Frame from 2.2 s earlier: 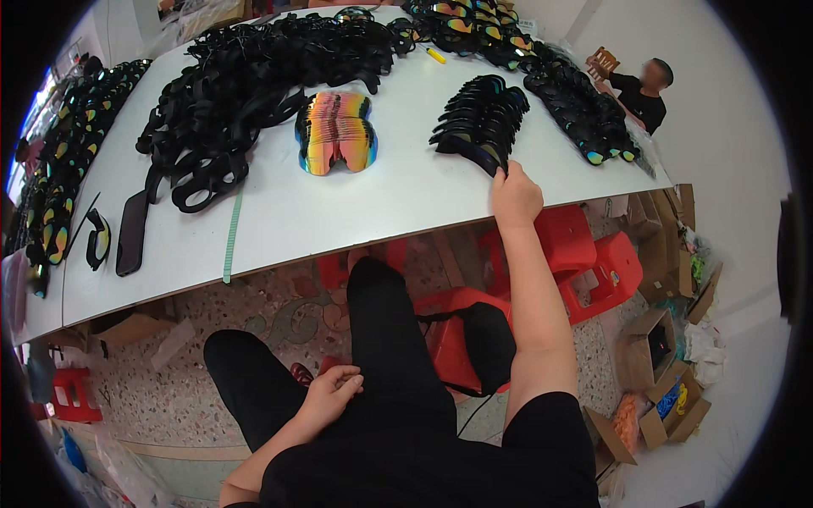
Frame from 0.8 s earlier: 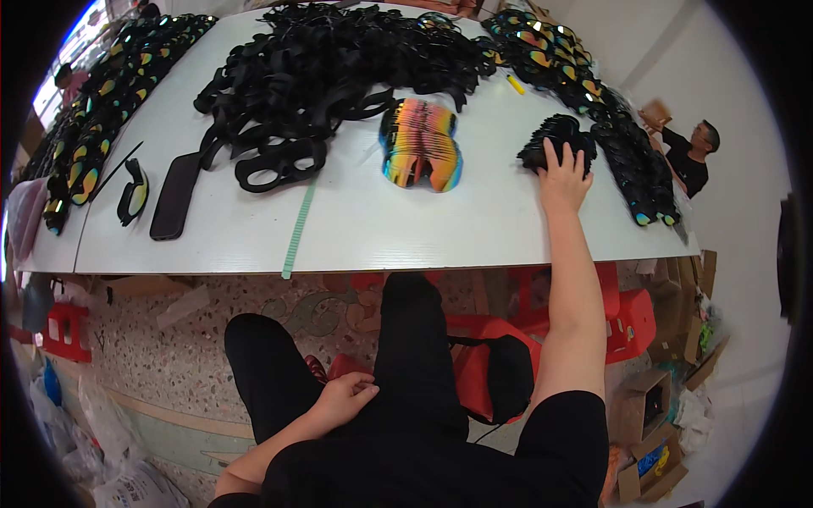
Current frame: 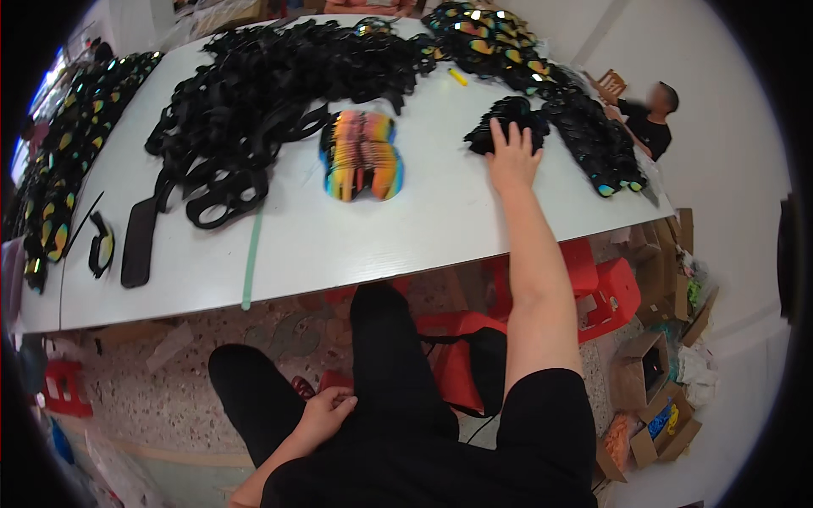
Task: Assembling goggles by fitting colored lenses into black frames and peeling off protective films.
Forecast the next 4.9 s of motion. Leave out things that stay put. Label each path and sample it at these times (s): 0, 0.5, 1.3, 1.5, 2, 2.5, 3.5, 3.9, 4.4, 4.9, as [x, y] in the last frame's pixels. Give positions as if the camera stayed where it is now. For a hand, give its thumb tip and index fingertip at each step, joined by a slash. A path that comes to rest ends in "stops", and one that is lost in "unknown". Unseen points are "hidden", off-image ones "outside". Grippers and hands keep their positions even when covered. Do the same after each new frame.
stack of curved black lenses: [511, 127] [512, 145] stops
rainbow mirrored lens: hidden hidden [372, 179] [376, 187] [362, 360] [362, 370] [361, 362] [362, 368] [358, 376] [354, 378]
black goggle frame: hidden hidden hidden hidden [186, 176] [307, 349] [341, 363] [345, 371] [347, 374] [342, 379]
left hand: [354, 400]/[349, 392] [365, 400]/[362, 391] [196, 224]/[206, 208] [246, 209]/[233, 201] [165, 151]/[174, 152] [280, 322]/[294, 332] [328, 339]/[332, 347] [328, 349]/[335, 341] [330, 385]/[333, 356] [351, 408]/[352, 359]
right hand: [491, 155]/[495, 120] [380, 192]/[380, 156] [384, 184]/[385, 155] [389, 203]/[401, 173] [375, 374]/[377, 346] [367, 388]/[378, 353] [372, 375]/[382, 352] [373, 379]/[381, 358] [370, 386]/[377, 362] [367, 390]/[372, 366]

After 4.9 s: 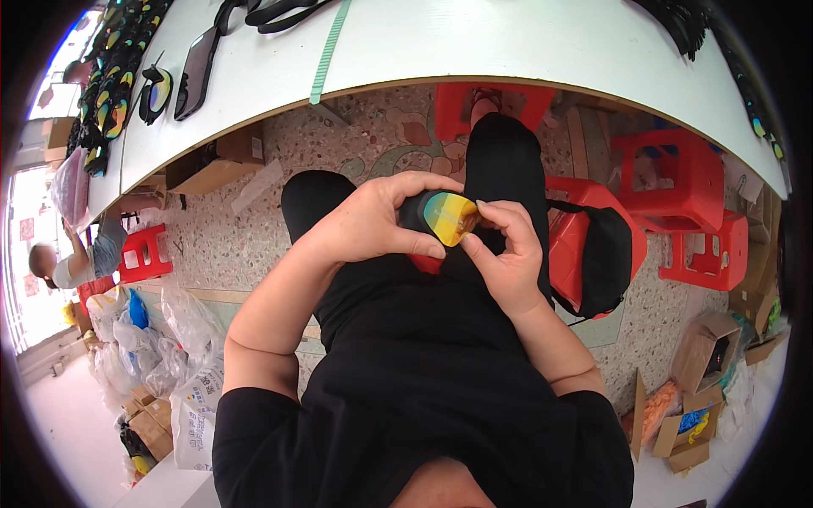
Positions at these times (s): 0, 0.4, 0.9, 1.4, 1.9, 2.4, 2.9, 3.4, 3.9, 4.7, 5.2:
rainbow mirrored lens: [452, 217] [450, 216] [446, 224] [444, 237] [446, 231] [452, 205] [445, 208] [448, 215] [440, 220] [436, 218] [436, 236]
black goggle frame: [437, 216] [435, 214] [434, 223] [435, 235] [438, 230] [441, 207] [437, 212] [438, 216] [432, 221] [428, 220] [431, 236]
left hand: [439, 256]/[456, 191] [443, 246]/[449, 182] [436, 262]/[461, 193] [426, 280]/[447, 204] [432, 275]/[454, 204] [428, 227]/[427, 166] [409, 201]/[415, 168] [423, 231]/[426, 184] [433, 264]/[444, 193] [435, 255]/[438, 191] [417, 272]/[432, 204]
right hand: [465, 238]/[479, 207] [460, 241]/[475, 209] [457, 241]/[474, 213] [477, 246]/[455, 198] [479, 228]/[469, 206] [457, 253]/[483, 203] [458, 255]/[478, 202] [459, 256]/[480, 203] [450, 266]/[475, 210] [444, 269]/[467, 212] [466, 241]/[456, 205]

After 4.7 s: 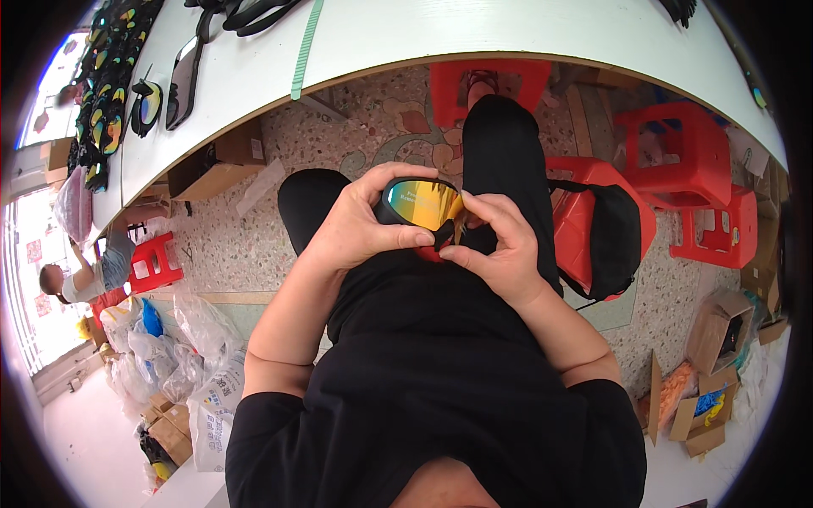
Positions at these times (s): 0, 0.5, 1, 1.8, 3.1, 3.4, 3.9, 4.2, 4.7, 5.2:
rainbow mirrored lens: [431, 204] [431, 222] [427, 211] [429, 206] [434, 217] [432, 222] [428, 215] [426, 215] [426, 218] [447, 220]
black goggle frame: [423, 207] [426, 223] [421, 213] [421, 207] [429, 217] [427, 223] [423, 218] [421, 218] [423, 219] [443, 217]
left hand: [432, 242]/[431, 176] [412, 261]/[425, 190] [411, 244]/[416, 175] [429, 244]/[417, 170] [418, 255]/[430, 184] [413, 262]/[432, 191] [410, 239]/[425, 181] [412, 248]/[424, 183] [420, 247]/[419, 189] [440, 241]/[427, 196]
right hand: [444, 256]/[463, 196] [463, 226]/[450, 189] [461, 241]/[478, 180] [448, 257]/[465, 197] [476, 231]/[476, 183] [471, 220]/[454, 193] [462, 225]/[454, 199] [448, 270]/[456, 205] [447, 260]/[453, 205] [504, 190]/[456, 188]

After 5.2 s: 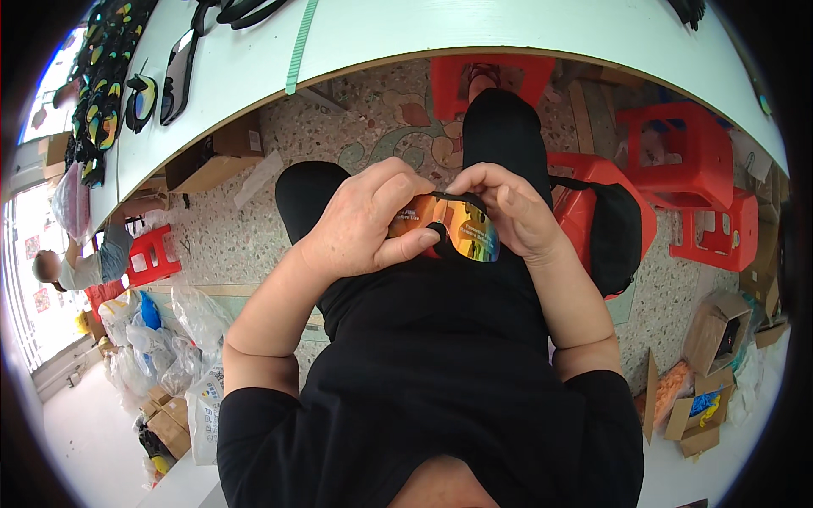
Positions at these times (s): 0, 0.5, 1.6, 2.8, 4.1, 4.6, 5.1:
rainbow mirrored lens: [445, 218] [437, 219] [433, 202] [444, 194] [456, 205] [462, 228] [463, 229]
black goggle frame: [441, 216] [435, 222] [435, 207] [447, 198] [458, 210] [464, 232] [463, 232]
left hand: [437, 240]/[425, 193] [412, 229]/[406, 194] [408, 211]/[395, 183] [442, 210]/[411, 188] [447, 225]/[422, 195] [452, 241]/[430, 221] [461, 253]/[430, 226]
right hand: [503, 190]/[454, 185] [510, 215]/[473, 202] [512, 212]/[475, 190] [491, 218]/[481, 208] [462, 240]/[451, 238] [476, 263]/[471, 200] [463, 237]/[469, 211]

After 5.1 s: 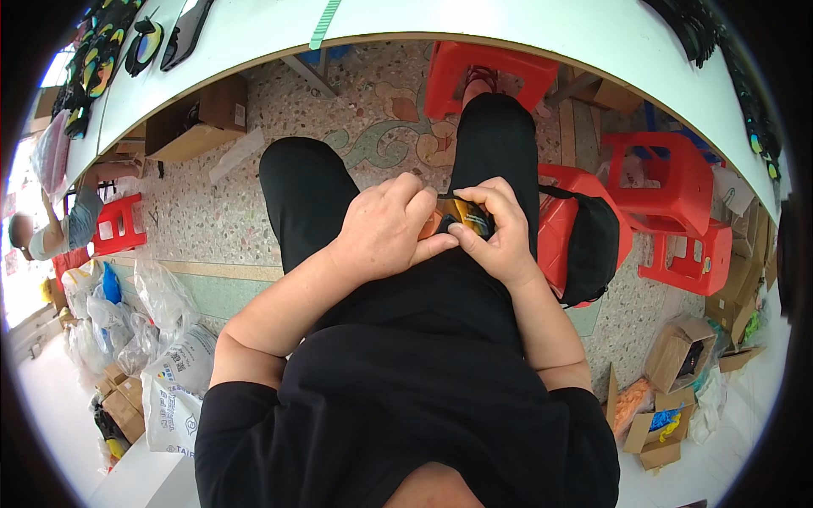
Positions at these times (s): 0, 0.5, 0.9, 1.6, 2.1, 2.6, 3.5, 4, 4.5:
rainbow mirrored lens: [456, 215] [452, 218] [449, 185] [396, 173] [403, 174] [382, 174] [390, 167] [358, 153] [352, 152]
black goggle frame: [456, 217] [452, 221] [444, 185] [392, 177] [398, 176] [377, 179] [386, 172] [355, 159] [350, 158]
left hand: [451, 238]/[424, 208] [436, 210]/[436, 187] [366, 144]/[381, 149] [410, 182]/[420, 176] [415, 192]/[424, 182] [403, 195]/[410, 181] [406, 191]/[415, 177] [373, 162]/[383, 154] [365, 162]/[374, 154]
right hand: [455, 223]/[465, 198] [441, 241]/[460, 196] [462, 211]/[476, 180] [405, 218]/[424, 179] outside outside outside unknown

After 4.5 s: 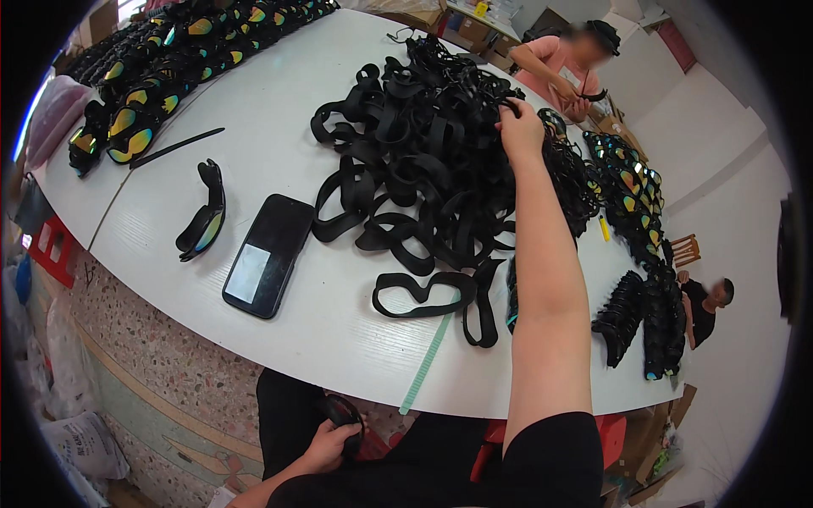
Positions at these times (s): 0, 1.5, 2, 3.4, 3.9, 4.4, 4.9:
rainbow mirrored lens: [344, 411] [356, 438] [402, 474] [438, 454] [434, 448] [438, 467] [441, 461]
black goggle frame: [342, 415] [352, 440] [394, 470] [428, 455] [424, 450] [437, 468] [440, 464]
thin black goggle rim: [511, 108] [530, 259] [418, 463] [441, 455] [438, 454] [440, 464] [441, 467]
left hand: [356, 426]/[362, 418] [366, 454]/[371, 443] [402, 496]/[418, 475] [443, 475]/[448, 458] [444, 471]/[450, 455] [403, 438]/[400, 425] [450, 466]/[442, 445]
right hand: [505, 106]/[508, 104] [528, 270]/[530, 262] [419, 459]/[420, 445] [451, 467]/[455, 453] [440, 475]/[438, 465] [467, 463]/[466, 456] [459, 463]/[464, 453]

